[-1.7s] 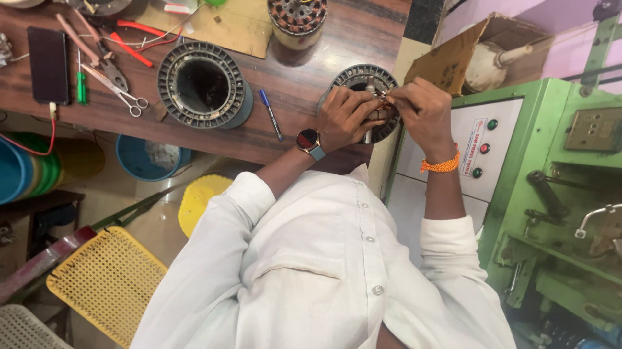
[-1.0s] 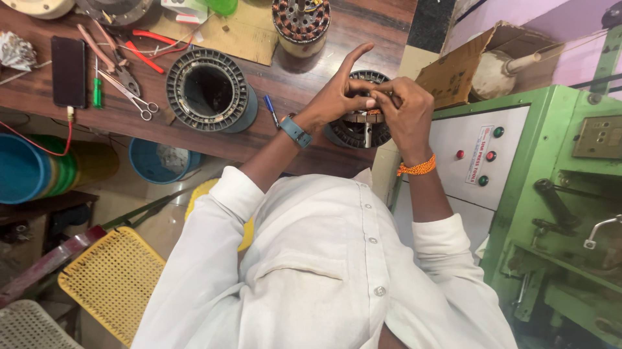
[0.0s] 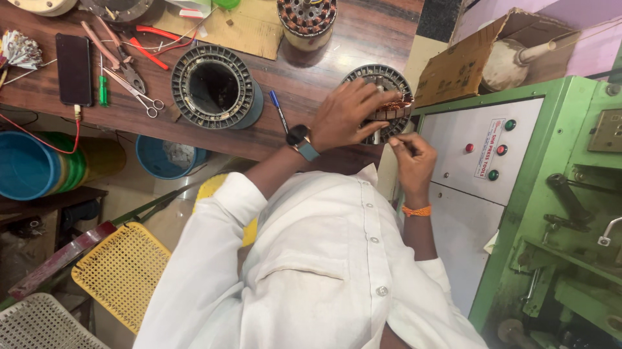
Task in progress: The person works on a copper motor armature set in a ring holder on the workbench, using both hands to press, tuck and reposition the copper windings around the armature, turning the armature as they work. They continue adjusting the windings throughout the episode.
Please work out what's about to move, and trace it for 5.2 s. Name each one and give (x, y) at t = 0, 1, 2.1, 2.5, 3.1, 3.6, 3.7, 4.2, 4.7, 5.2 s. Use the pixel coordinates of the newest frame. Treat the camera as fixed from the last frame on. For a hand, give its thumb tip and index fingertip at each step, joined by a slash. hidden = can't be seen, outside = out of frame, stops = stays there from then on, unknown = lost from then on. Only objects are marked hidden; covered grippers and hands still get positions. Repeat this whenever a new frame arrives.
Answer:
left hand: (384, 125)/(396, 89) (388, 102)/(365, 43) (385, 122)/(388, 101) (392, 123)/(389, 91) (378, 108)/(381, 49) (375, 119)/(391, 84) (373, 127)/(387, 87) (381, 121)/(386, 102) (387, 104)/(368, 49) (372, 109)/(384, 54)
right hand: (391, 138)/(393, 139) (385, 86)/(391, 81) (410, 131)/(414, 127) (398, 92)/(401, 88) (383, 109)/(392, 110) (366, 138)/(370, 138) (369, 136)/(374, 137) (406, 118)/(412, 115) (389, 92)/(398, 87) (384, 118)/(388, 116)

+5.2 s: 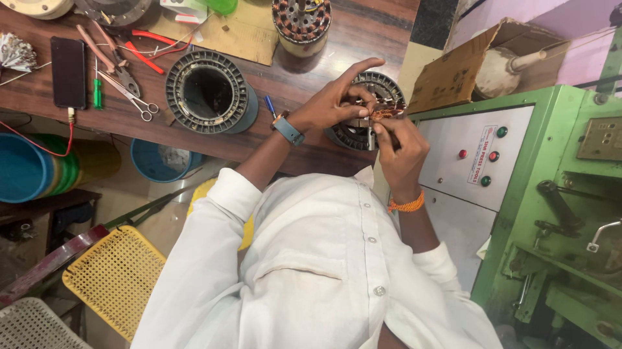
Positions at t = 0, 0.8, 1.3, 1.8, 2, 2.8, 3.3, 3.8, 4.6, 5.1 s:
left hand: (366, 115)/(377, 62) (384, 132)/(388, 101) (384, 128)/(379, 108) (379, 112)/(369, 52) (367, 116)/(373, 56) (375, 131)/(377, 109) (380, 134)/(379, 103) (372, 112)/(375, 53) (375, 129)/(385, 110) (375, 130)/(386, 106)
right hand: (377, 124)/(380, 122) (396, 146)/(396, 140) (393, 106)/(397, 101) (380, 94)/(389, 89) (380, 108)/(384, 108) (413, 128)/(418, 125) (385, 96)/(387, 90) (381, 112)/(385, 109) (403, 144)/(403, 140) (394, 101)/(397, 96)

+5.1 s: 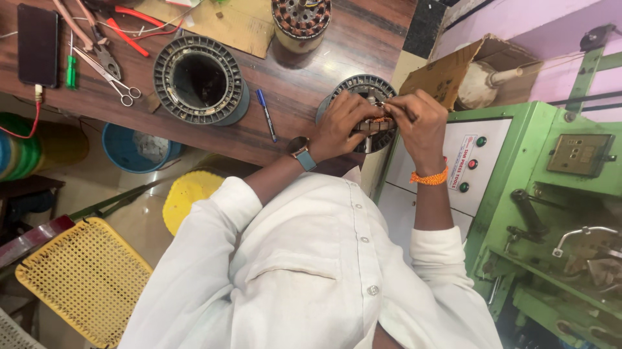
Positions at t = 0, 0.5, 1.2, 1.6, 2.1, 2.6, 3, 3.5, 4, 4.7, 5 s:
left hand: (367, 132)/(381, 109) (373, 116)/(376, 56) (371, 138)/(387, 102) (375, 133)/(377, 113) (371, 135)/(378, 110) (376, 112)/(380, 54) (365, 117)/(389, 77) (374, 134)/(381, 109) (373, 130)/(380, 110) (372, 114)/(383, 57) (360, 116)/(390, 77)
right hand: (388, 105)/(392, 99) (379, 112)/(385, 111) (375, 148)/(375, 147) (404, 126)/(410, 124) (388, 101)/(392, 98) (379, 98)/(389, 98) (366, 143)/(369, 151) (408, 143)/(410, 141) (396, 96)/(405, 99) (381, 109)/(389, 110) (363, 138)/(368, 140)

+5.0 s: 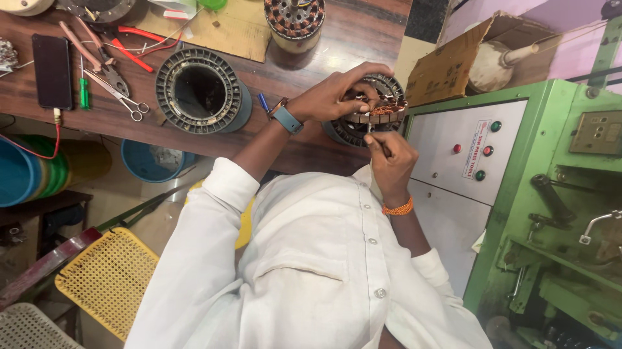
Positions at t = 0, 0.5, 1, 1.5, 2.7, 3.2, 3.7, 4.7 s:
left hand: (362, 112)/(390, 70) (378, 135)/(390, 91) (383, 127)/(382, 106) (378, 103)/(357, 51) (382, 127)/(379, 104) (382, 127)/(380, 99) (383, 100)/(368, 44) (383, 127)/(383, 103)
right hand: (366, 134)/(371, 136) (384, 144)/(388, 144) (401, 106)/(407, 105) (385, 91)/(386, 87) (409, 115)/(416, 114) (388, 94)/(391, 93) (383, 82)/(389, 80) (404, 135)/(406, 132)

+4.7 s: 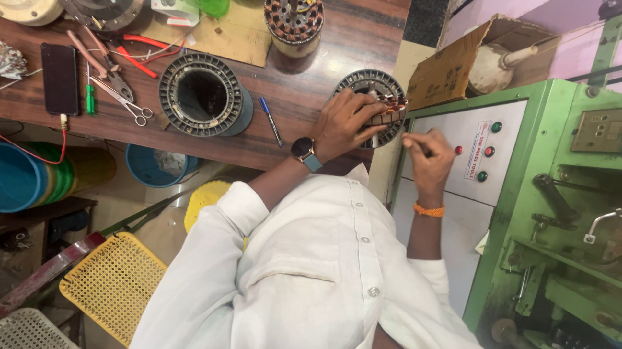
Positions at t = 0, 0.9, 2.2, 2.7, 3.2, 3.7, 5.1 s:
left hand: (383, 128)/(382, 104) (380, 100)/(361, 51) (382, 126)/(380, 106) (383, 129)/(380, 103) (381, 106)/(375, 55) (366, 116)/(366, 77) (382, 105)/(360, 56)
right hand: (404, 136)/(406, 133) (380, 90)/(384, 84) (402, 110)/(408, 105) (385, 95)/(391, 93) (378, 90)/(388, 90) (368, 143)/(369, 142) (380, 88)/(389, 85)

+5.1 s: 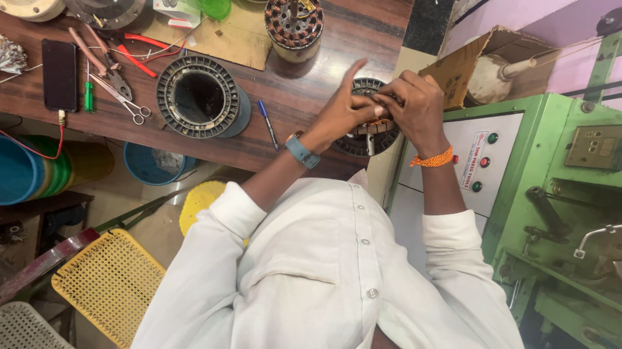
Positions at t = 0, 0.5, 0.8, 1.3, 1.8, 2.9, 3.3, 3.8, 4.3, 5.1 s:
left hand: (378, 113)/(358, 64) (367, 125)/(379, 74) (380, 141)/(385, 112) (378, 133)/(374, 115) (378, 112)/(356, 63) (378, 139)/(383, 113) (377, 134)/(381, 113) (380, 134)/(382, 110) (383, 115)/(378, 56) (373, 139)/(383, 106)
right hand: (377, 97)/(386, 94) (368, 145)/(374, 148) (392, 150)/(393, 151) (390, 112)/(394, 108) (378, 98)/(387, 95) (385, 156)/(383, 151) (407, 123)/(410, 120) (390, 105)/(394, 101) (381, 95)/(391, 95) (378, 154)/(374, 152)

